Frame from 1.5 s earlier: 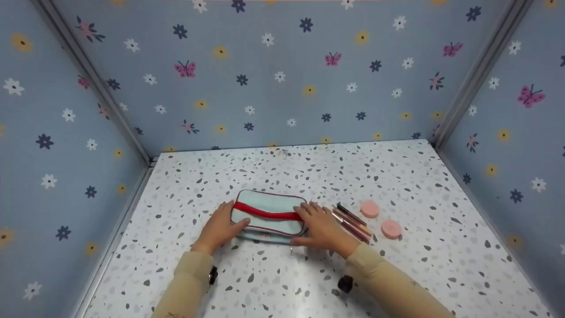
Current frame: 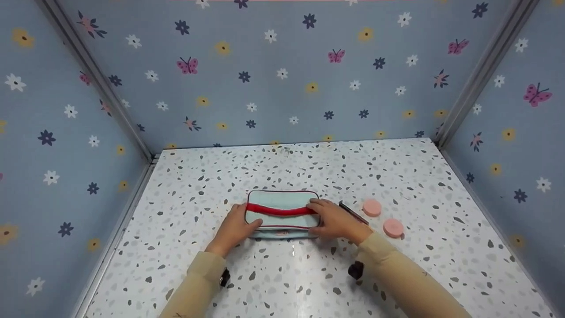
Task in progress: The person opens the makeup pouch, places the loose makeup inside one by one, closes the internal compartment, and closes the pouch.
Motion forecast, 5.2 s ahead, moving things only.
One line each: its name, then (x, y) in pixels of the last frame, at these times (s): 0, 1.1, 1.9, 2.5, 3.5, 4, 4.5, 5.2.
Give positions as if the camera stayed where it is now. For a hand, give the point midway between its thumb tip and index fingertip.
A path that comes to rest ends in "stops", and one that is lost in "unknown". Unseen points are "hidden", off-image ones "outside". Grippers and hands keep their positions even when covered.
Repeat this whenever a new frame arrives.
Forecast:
light blue makeup pouch with red handle: (282, 214) (292, 214) (292, 215) (292, 215) (294, 217) stops
left hand: (252, 207) (260, 209) (243, 202) (241, 199) (254, 198) (257, 197) (253, 206) (250, 206)
right hand: (301, 213) (282, 215) (284, 215) (285, 213) (289, 214) stops

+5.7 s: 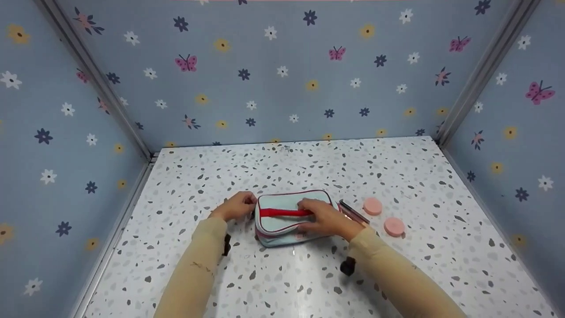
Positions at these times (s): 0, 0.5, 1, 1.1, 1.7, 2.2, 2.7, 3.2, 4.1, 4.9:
left hand: (250, 202) (248, 205) (244, 205) (244, 204) (242, 205) (241, 209) (241, 213) (242, 218) (255, 226) (264, 234)

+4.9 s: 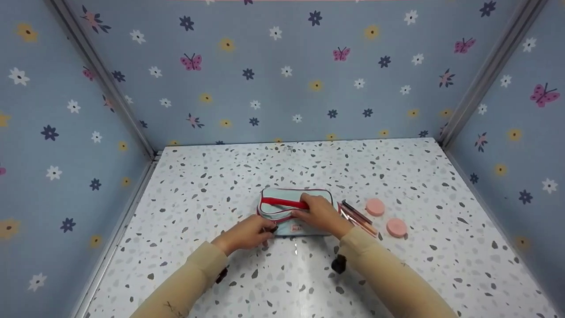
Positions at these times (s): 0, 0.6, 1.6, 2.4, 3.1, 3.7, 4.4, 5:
left hand: (267, 233) (279, 231) (276, 213) (277, 207) stops
right hand: (291, 207) (291, 206) (291, 208) (300, 210) (297, 214) (288, 218) (279, 218) (277, 221)

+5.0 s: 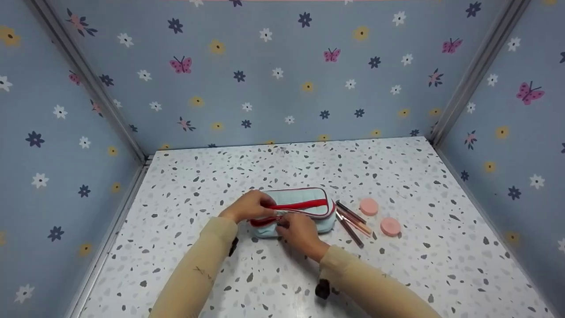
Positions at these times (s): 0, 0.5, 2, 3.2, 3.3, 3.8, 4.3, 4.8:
left hand: (272, 206) (271, 207) (270, 208) (271, 209) (271, 209) (271, 210) (271, 209) (293, 208)
right hand: (271, 223) (278, 224) (297, 223) (315, 220) (317, 221) (330, 216) stops

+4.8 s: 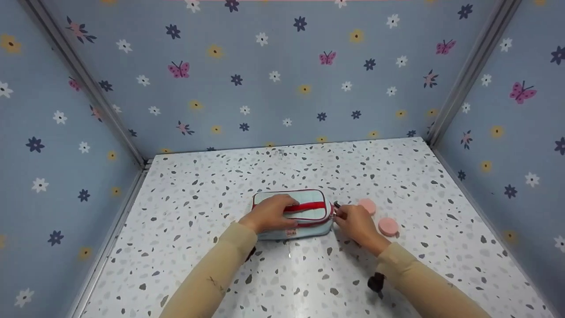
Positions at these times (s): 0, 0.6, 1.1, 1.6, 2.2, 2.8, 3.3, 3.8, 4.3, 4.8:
left hand: (291, 210) (305, 214) (310, 216) (311, 215) (310, 216) (310, 219) (311, 221) stops
right hand: (327, 215) (327, 216) (326, 216) (327, 215) (330, 211) (331, 204) (327, 197) (321, 194) (315, 190) (313, 190)

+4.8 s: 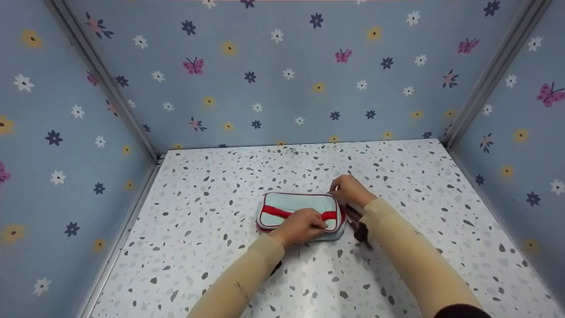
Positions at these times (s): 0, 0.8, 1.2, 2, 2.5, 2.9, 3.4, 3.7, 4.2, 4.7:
left hand: (321, 226) (321, 226) (322, 226) (309, 215) (284, 212) (274, 214) (271, 215) (271, 214) (269, 212) (266, 207)
right hand: (324, 191) (324, 188) (320, 186) (326, 190) (325, 195) (323, 205) (318, 213) stops

